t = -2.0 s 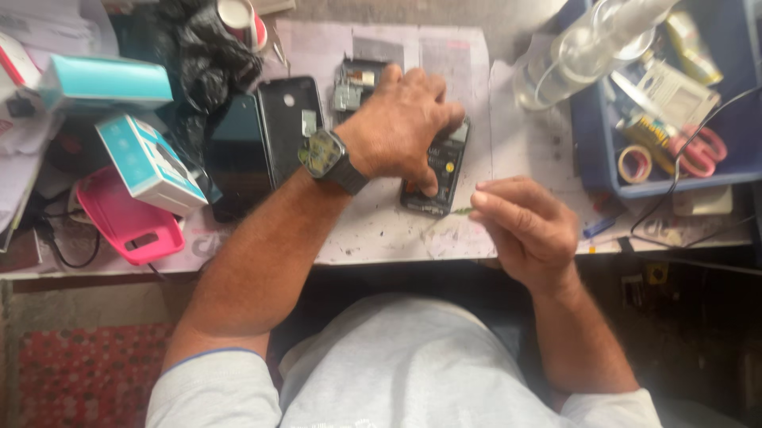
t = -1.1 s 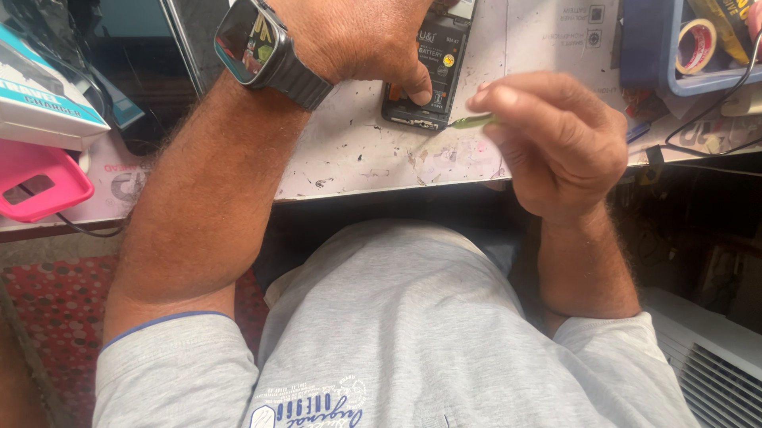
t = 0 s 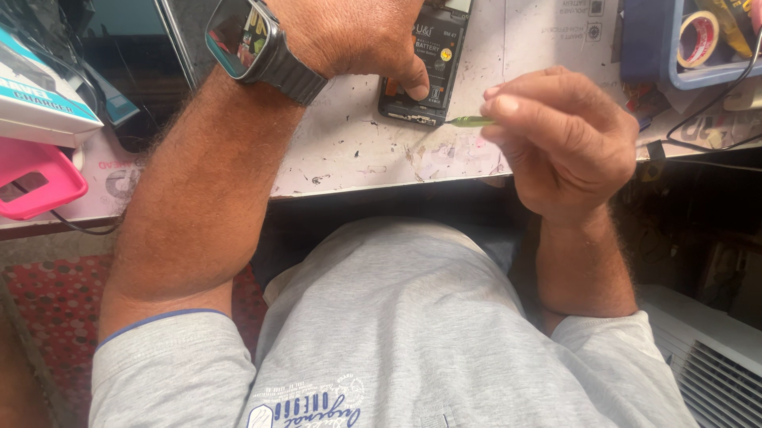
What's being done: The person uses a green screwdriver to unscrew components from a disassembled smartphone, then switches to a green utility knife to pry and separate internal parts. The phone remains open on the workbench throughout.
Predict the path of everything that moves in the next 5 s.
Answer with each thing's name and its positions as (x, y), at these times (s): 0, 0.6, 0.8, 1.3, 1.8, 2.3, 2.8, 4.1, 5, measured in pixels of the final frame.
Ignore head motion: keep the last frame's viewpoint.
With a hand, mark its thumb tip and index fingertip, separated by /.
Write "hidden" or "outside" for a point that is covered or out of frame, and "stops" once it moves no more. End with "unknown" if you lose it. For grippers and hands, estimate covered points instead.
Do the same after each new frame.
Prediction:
green precision screwdriver: (480, 121) (481, 119) (478, 123) (474, 127) (472, 131) (484, 130) (492, 132) (498, 124) (544, 78)
left hand: (416, 97)/(406, 31) (420, 98)/(398, 41) (418, 100)/(395, 40) (417, 100)/(399, 39) (419, 98)/(406, 37) (418, 102)/(399, 40) (419, 102)/(399, 41) (418, 102)/(401, 41) (437, 1)/outside
right hand: (480, 131)/(494, 101) (481, 129)/(489, 103) (478, 133)/(495, 106) (480, 139)/(489, 117) (472, 139)/(483, 117) (477, 143)/(498, 111) (487, 141)/(508, 105) (516, 134)/(543, 89) (572, 84)/(618, 22)

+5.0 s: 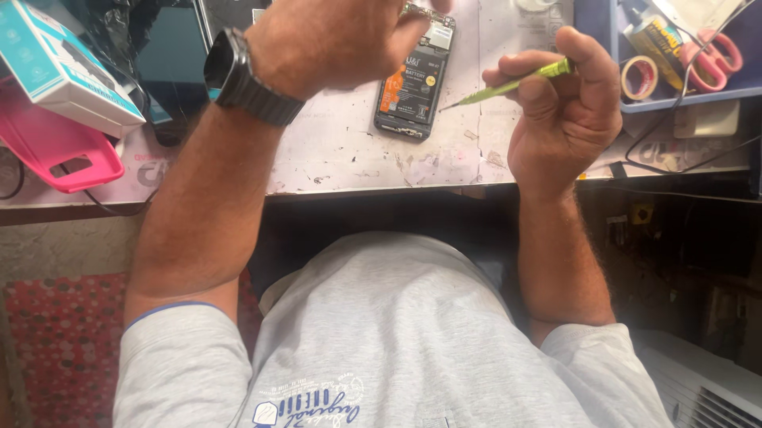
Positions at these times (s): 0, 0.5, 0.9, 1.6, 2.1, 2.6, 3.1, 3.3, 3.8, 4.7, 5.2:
green precision screwdriver: (510, 86) (510, 85) (506, 85) (514, 84) (492, 117) (499, 112) (483, 107) (484, 106) (473, 130) (475, 98) (478, 114)
opened smartphone with exposed battery: (416, 74) (425, 79) (426, 78) (418, 93) (418, 93) (417, 94) (416, 89) (415, 87) (413, 86) (423, 86) (416, 91)
left hand: (424, 27)/(433, 5) (437, 136)/(433, 97) (441, 123)/(426, 112) (332, 53)/(331, 44) (387, 127)/(407, 70) (398, 117)/(419, 72) unknown
right hand: (531, 89)/(563, 41) (528, 87)/(570, 37) (518, 88)/(559, 41) (536, 82)/(578, 47) (494, 116)/(533, 81) (477, 116)/(491, 100) (467, 113)/(480, 98) (464, 116)/(480, 98) (452, 130)/(465, 114) (467, 111)/(469, 94) (473, 117)/(475, 100)

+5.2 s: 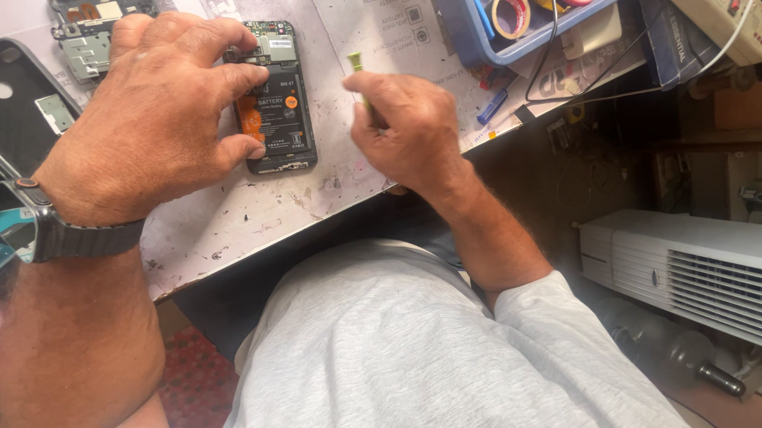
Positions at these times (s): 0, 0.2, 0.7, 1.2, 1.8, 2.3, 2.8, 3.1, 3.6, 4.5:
green precision screwdriver: (364, 95) (382, 88) (331, 121) (331, 121) (331, 121) (331, 121) (331, 121) (331, 121) (345, 88) (385, 77)
opened smartphone with exposed battery: (273, 97) (271, 96) (268, 98) (270, 104) (269, 106) (269, 106) (269, 109) (268, 107) (265, 115) (270, 140)
left hand: (253, 150)/(260, 77) (250, 149)/(256, 77) (253, 146)/(257, 74) (254, 147)/(259, 76) (255, 150)/(259, 83) (255, 150)/(258, 83) (256, 150)/(260, 83) (256, 144)/(260, 84) (257, 145)/(260, 88) (263, 147)/(256, 113)
right hand: (361, 100)/(352, 82) (374, 98)/(371, 79) (412, 66)/(420, 59) outside outside outside outside (392, 60)/(398, 29) (358, 100)/(346, 67) (388, 85)/(379, 75)

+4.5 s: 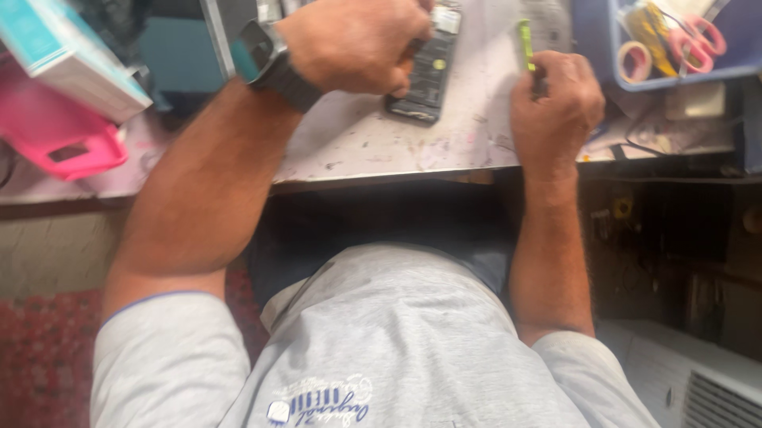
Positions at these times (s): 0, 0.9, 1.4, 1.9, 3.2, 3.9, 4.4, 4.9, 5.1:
green utility knife: hidden hidden hidden hidden outside outside outside (728, 18) (544, 112)
opened smartphone with exposed battery: (426, 64) (429, 65) (419, 70) (434, 63) (453, 61) (452, 63) (454, 62) (436, 67) (427, 66)
left hand: (407, 76)/(416, 44) (408, 90)/(415, 47) (396, 76)/(399, 53) (397, 98)/(426, 47) (405, 100)/(439, 47) (406, 99)/(438, 49) (410, 97)/(441, 45) (413, 93)/(434, 40) (401, 93)/(421, 42)
right hand: (535, 62)/(535, 47) (538, 80)/(530, 64) (526, 73)/(524, 58) (533, 91)/(548, 81) (642, 26)/(648, 15) (612, 7)/outside outside (699, 13)/outside (573, 123)/(556, 100)

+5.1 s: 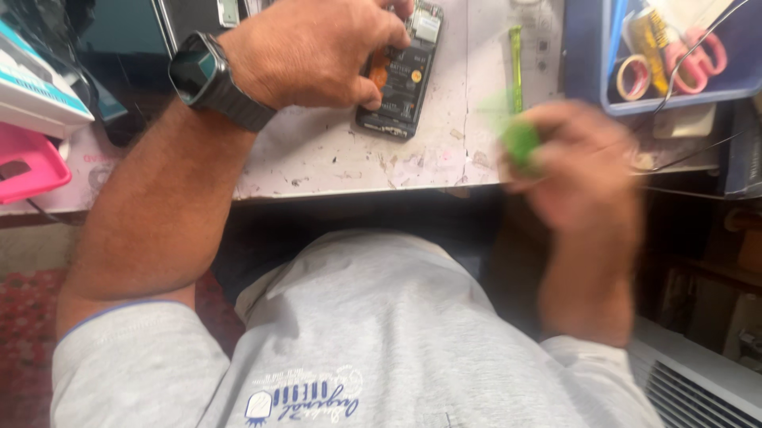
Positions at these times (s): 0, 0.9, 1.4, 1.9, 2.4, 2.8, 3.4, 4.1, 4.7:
green utility knife: (519, 137) (466, 101) (640, 102) (484, 121) (472, 116) (469, 97) (470, 94) (479, 97) (488, 96)
opened smartphone with exposed battery: (401, 71) (389, 78) (395, 78) (395, 79) (395, 77) (396, 78) (397, 82) (403, 84) (403, 87)
left hand: (373, 98)/(396, 43) (367, 115)/(393, 56) (358, 108)/(377, 61) (355, 132)/(376, 67) (356, 132)/(382, 57) (358, 121)/(363, 81) (368, 130)/(369, 123) (372, 129)/(379, 118) (374, 142)/(376, 129)
right hand: (551, 147)/(535, 120) (469, 108)/(456, 102) (598, 117)/(597, 80) (455, 129)/(450, 112) (442, 130)/(438, 116) (436, 107)/(435, 92) (437, 101)/(434, 94) (444, 103)/(442, 95) (454, 101)/(453, 92)

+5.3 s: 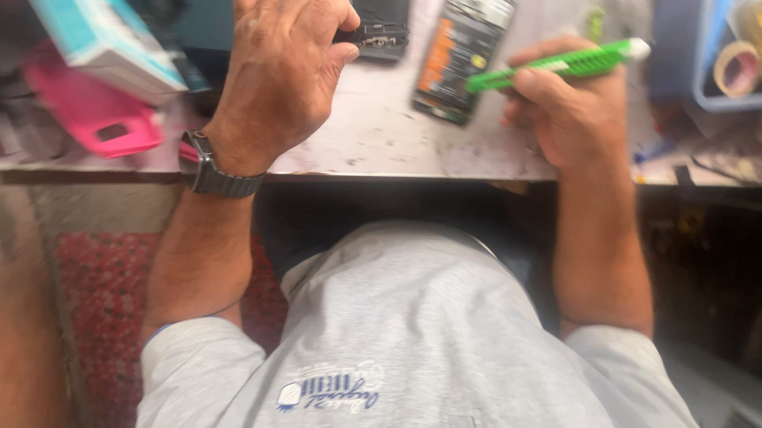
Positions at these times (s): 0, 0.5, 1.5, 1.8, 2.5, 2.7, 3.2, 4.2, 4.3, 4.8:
green utility knife: (557, 67) (555, 67) (551, 73) (553, 74) (537, 72) (517, 37) (521, 32) (574, 25) (582, 24) (580, 20)
opened smartphone with exposed battery: (463, 57) (463, 57) (463, 57) (463, 57) (462, 65) (469, 54) (470, 62) (484, 79) stops
small black phone speaker module: (374, 36) (294, 38) (295, 27) (294, 33) (292, 49) stops
left hand: (350, 52)/(343, 35) (271, 38)/(271, 48) (250, 52)/(273, 54) (291, 69)/(308, 67) (406, 105)/(409, 87) (417, 113)/(412, 89) (427, 132)/(445, 89) (451, 113)/outside (463, 101)/outside (483, 95)/(511, 38)
right hand: (524, 75)/(522, 65) (524, 72)/(521, 64) (517, 80)/(518, 67) (521, 82)/(519, 67) (508, 51)/(522, 21) (495, 40)/(507, 1) (492, 36)/outside (506, 18)/outside (509, 17)/outside outside

